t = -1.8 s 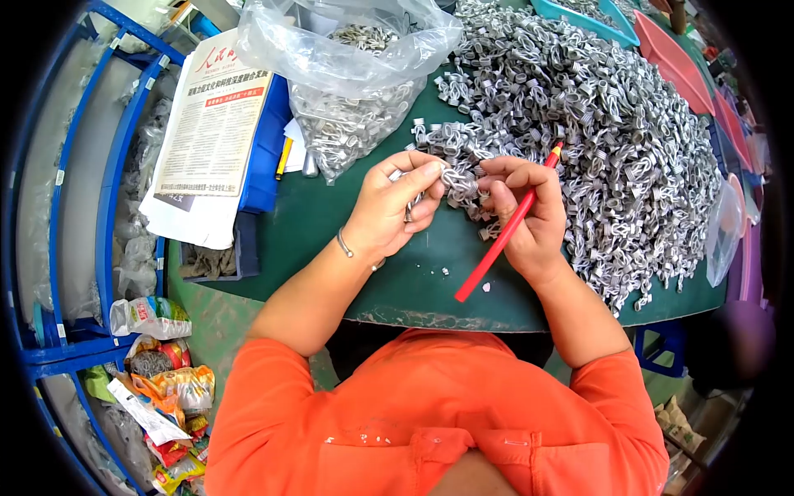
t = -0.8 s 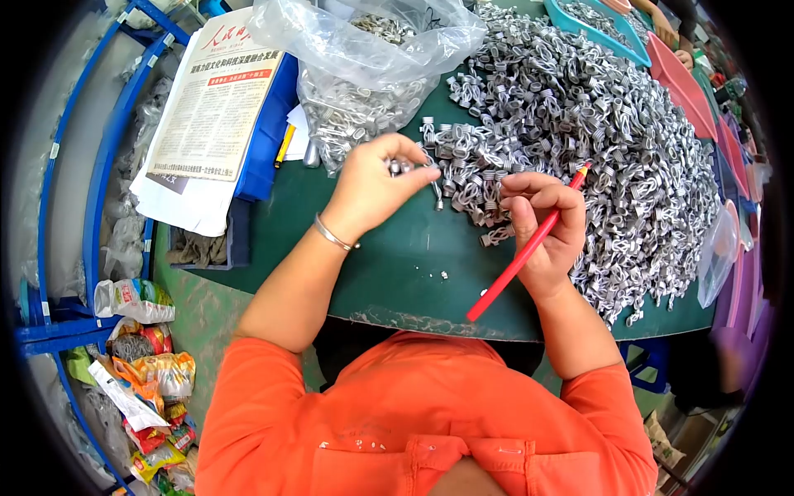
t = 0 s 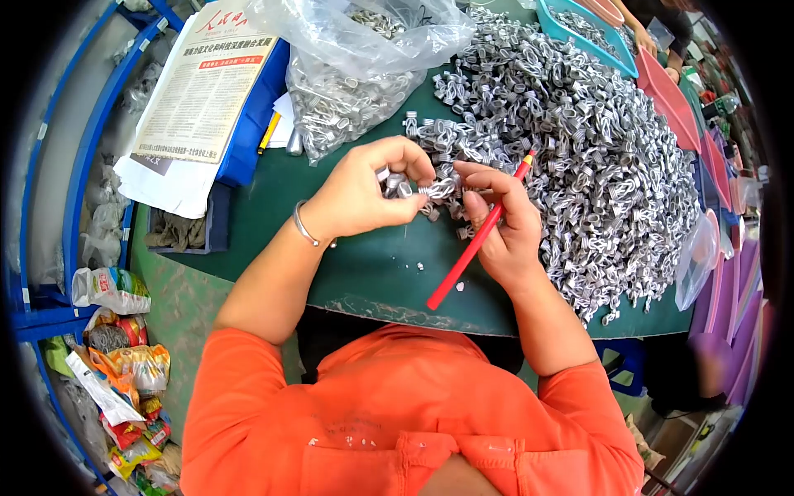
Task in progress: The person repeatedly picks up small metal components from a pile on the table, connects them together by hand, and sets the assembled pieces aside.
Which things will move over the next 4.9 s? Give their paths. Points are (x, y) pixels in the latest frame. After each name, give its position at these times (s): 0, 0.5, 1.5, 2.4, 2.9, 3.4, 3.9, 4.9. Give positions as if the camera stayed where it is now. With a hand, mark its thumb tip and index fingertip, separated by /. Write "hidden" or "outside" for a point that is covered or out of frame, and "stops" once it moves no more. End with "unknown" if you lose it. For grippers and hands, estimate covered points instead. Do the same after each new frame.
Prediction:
red pencil: (483, 232) (484, 227) (506, 256) (508, 244) (500, 245) (495, 239) (486, 236) (488, 233)
handful of metal components: (396, 185) (402, 192) (324, 355) hidden hidden hidden hidden hidden
knotted metal component: hidden hidden hidden hidden (455, 206) (439, 194) (446, 197) (418, 175)
left hand: (418, 198)/(423, 177) (435, 208)/(437, 182) (332, 368)/(338, 369) (416, 268)/(417, 258) (427, 199)/(429, 194) (408, 193)/(416, 177) (427, 210)/(425, 185) (412, 170)/(400, 158)
right hand: (467, 195)/(472, 182) (462, 204)/(478, 204) (493, 196)/(502, 195) (501, 191)/(500, 190) (488, 199)/(493, 194) (468, 198)/(478, 186) (457, 216)/(487, 196) (477, 195)/(484, 189)

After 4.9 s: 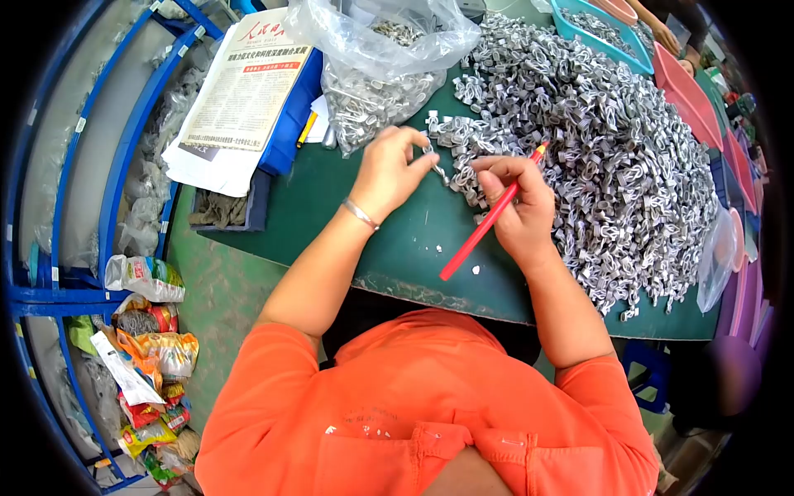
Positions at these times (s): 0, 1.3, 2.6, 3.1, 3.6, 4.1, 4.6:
red pencil: (495, 212) (489, 212) (482, 214) (496, 218) (495, 210) (512, 208) (489, 210)
knotted metal component: (437, 165) (414, 177) hidden hidden hidden hidden hidden
knotted metal component: hidden hidden (453, 189) (456, 186) (474, 179) hidden hidden
left hand: (431, 160)/(420, 150) (452, 189)/(448, 167) (450, 181)/(449, 184) (458, 195)/(454, 174) (454, 176)/(468, 172) (450, 186)/(444, 173) (458, 182)/(456, 171)
right hand: (484, 177)/(490, 172) (468, 191)/(486, 184) (469, 197)/(476, 188) (475, 188)/(494, 183) (475, 188)/(508, 181) (507, 165)/(522, 163) (476, 184)/(487, 177)

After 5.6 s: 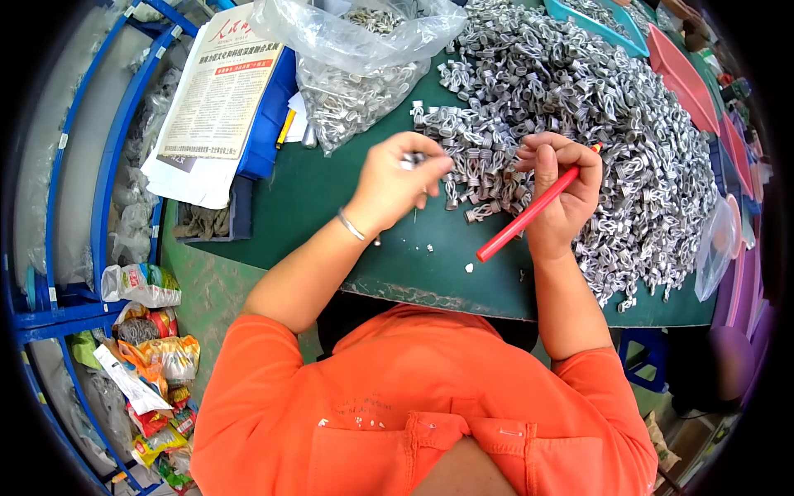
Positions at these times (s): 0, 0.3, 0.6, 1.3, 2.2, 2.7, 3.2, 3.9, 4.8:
red pencil: (538, 205) (532, 202) (503, 198) (496, 197) (499, 207) (512, 219) (469, 252) (517, 295) (478, 278)
knotted metal component: hidden hidden (458, 149) (469, 157) (472, 168) hidden hidden hidden hidden
handful of metal components: (411, 160) (409, 157) (408, 154) (416, 161) (435, 193) (341, 320) hidden hidden hidden
knotted metal component: hidden hidden hidden hidden hidden hidden (448, 210) (458, 261) (398, 252)
left hand: (448, 164)/(443, 158) (473, 171)/(468, 159) (442, 148)/(435, 141) (447, 159)/(449, 146) (452, 156)/(463, 154) (345, 327)/(357, 317) (406, 253)/(414, 245) (435, 280)/(438, 260) (399, 235)/(412, 234)
right hand: (540, 149)/(556, 153) (533, 151)/(549, 155) (494, 159)/(506, 154) (484, 166)/(495, 162) (479, 182)/(515, 175) (499, 172)/(518, 174) (471, 232)/(463, 227) (482, 259)/(504, 257) (466, 244)/(483, 255)

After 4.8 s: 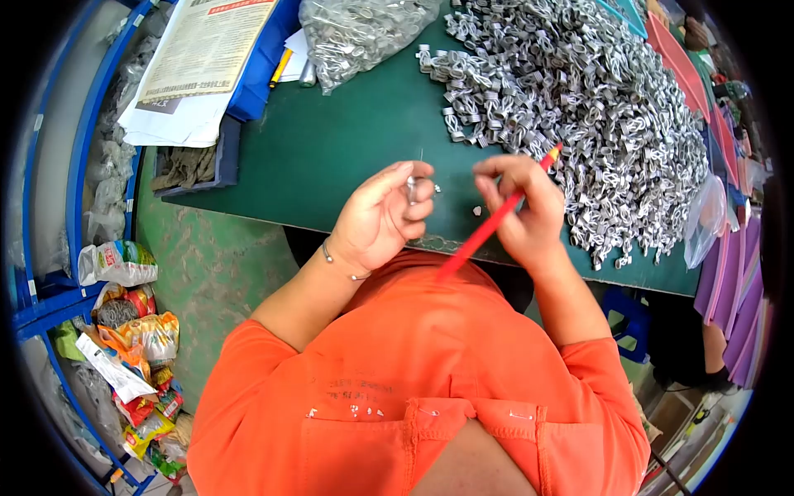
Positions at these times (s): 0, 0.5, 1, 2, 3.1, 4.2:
red pencil: (499, 215) (503, 197) (510, 242) (540, 238) (542, 211) (534, 240)
knotted metal component: (411, 187) (393, 178) (433, 203) hidden hidden hidden
knotted metal component: hidden (443, 158) (474, 203) hidden hidden hidden
knotted metal component: hidden hidden hidden (529, 173) (528, 173) (487, 204)
left hand: (413, 169)/(426, 169) (420, 178)/(420, 162) (460, 216)/(465, 192) (478, 200)/(477, 187) (456, 179)/(465, 175) (479, 215)/(475, 191)
right hand: (484, 180)/(505, 189) (470, 155)/(494, 157) (486, 214)/(515, 211) (521, 205)/(545, 211) (545, 189)/(552, 190) (509, 204)/(527, 207)

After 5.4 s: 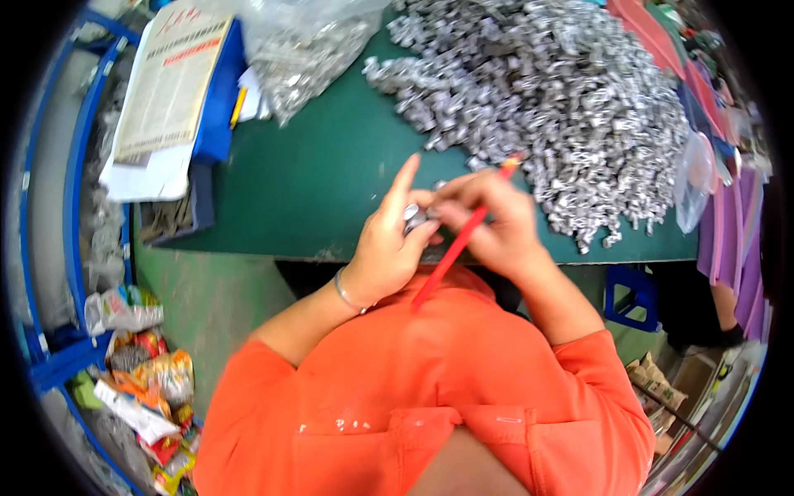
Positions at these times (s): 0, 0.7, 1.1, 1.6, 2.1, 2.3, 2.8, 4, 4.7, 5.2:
red pencil: (468, 231) (665, 208) (698, 200) (500, 238) (520, 231) (521, 224) (479, 231) (487, 264) (486, 262) (501, 225)
handful of metal components: (413, 217) (414, 211) (429, 204) (412, 242) (405, 245) (364, 297) hidden hidden hidden hidden
knotted metal component: hidden (453, 190) (453, 190) (453, 190) (453, 190) (453, 190) (452, 188) (448, 231) (444, 216) (406, 218)
knotted metal component: hidden (480, 168) (480, 168) (480, 168) (480, 168) (480, 168) (480, 168) (480, 168) (480, 168) (473, 184)
left hand: (428, 224)/(414, 158) (440, 208)/(437, 170) (449, 211)/(445, 163) (429, 238)/(385, 158) (391, 219)/(416, 210) (371, 285)/(388, 275) (402, 232)/(421, 232) (434, 238)/(437, 221) (425, 218)/(435, 205) (437, 212)/(435, 197)
right hand: (447, 209)/(460, 206) (679, 183)/(683, 207) (706, 179)/(699, 178) (478, 208)/(472, 193) (506, 177)/(500, 167) (495, 170)/(503, 161) (471, 205)/(475, 201) (453, 246)/(498, 236) (456, 242)/(487, 247) (484, 197)/(509, 203)

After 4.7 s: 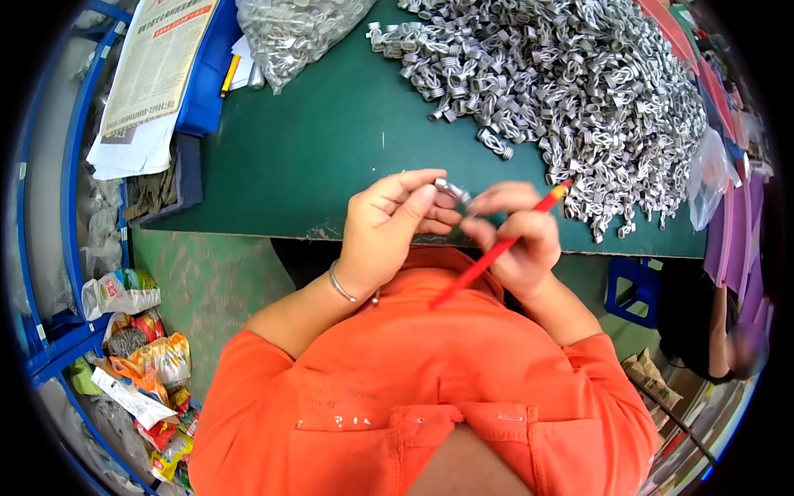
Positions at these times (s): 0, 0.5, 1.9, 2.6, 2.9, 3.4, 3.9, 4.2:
red pencil: (501, 246) (516, 206) (525, 219) (538, 221) (520, 225) (509, 235) (500, 125) (498, 140)
knotted metal component: (453, 192) (410, 194) (410, 213) hidden hidden hidden hidden hidden
knotted metal component: (495, 143) (485, 159) (428, 191) hidden hidden hidden hidden hidden
knotted metal component: hidden hidden hidden (480, 173) (459, 191) (467, 193) hidden hidden
handful of metal components: hidden hidden hidden (416, 201) (414, 194) (418, 193) (403, 181) (398, 178)
left hand: (432, 193)/(444, 179) (447, 187)/(444, 170) (421, 176)/(435, 163) (422, 171)/(435, 164) (446, 204)/(447, 188) (447, 198)/(452, 181) (430, 177)/(426, 173) (427, 176)/(423, 169)
right hand: (467, 222)/(502, 229) (497, 173)/(526, 181) (513, 174)/(534, 190) (505, 171)/(530, 167) (483, 182)/(506, 175) (473, 210)/(522, 200) (505, 103)/(523, 103) (496, 116)/(515, 114)

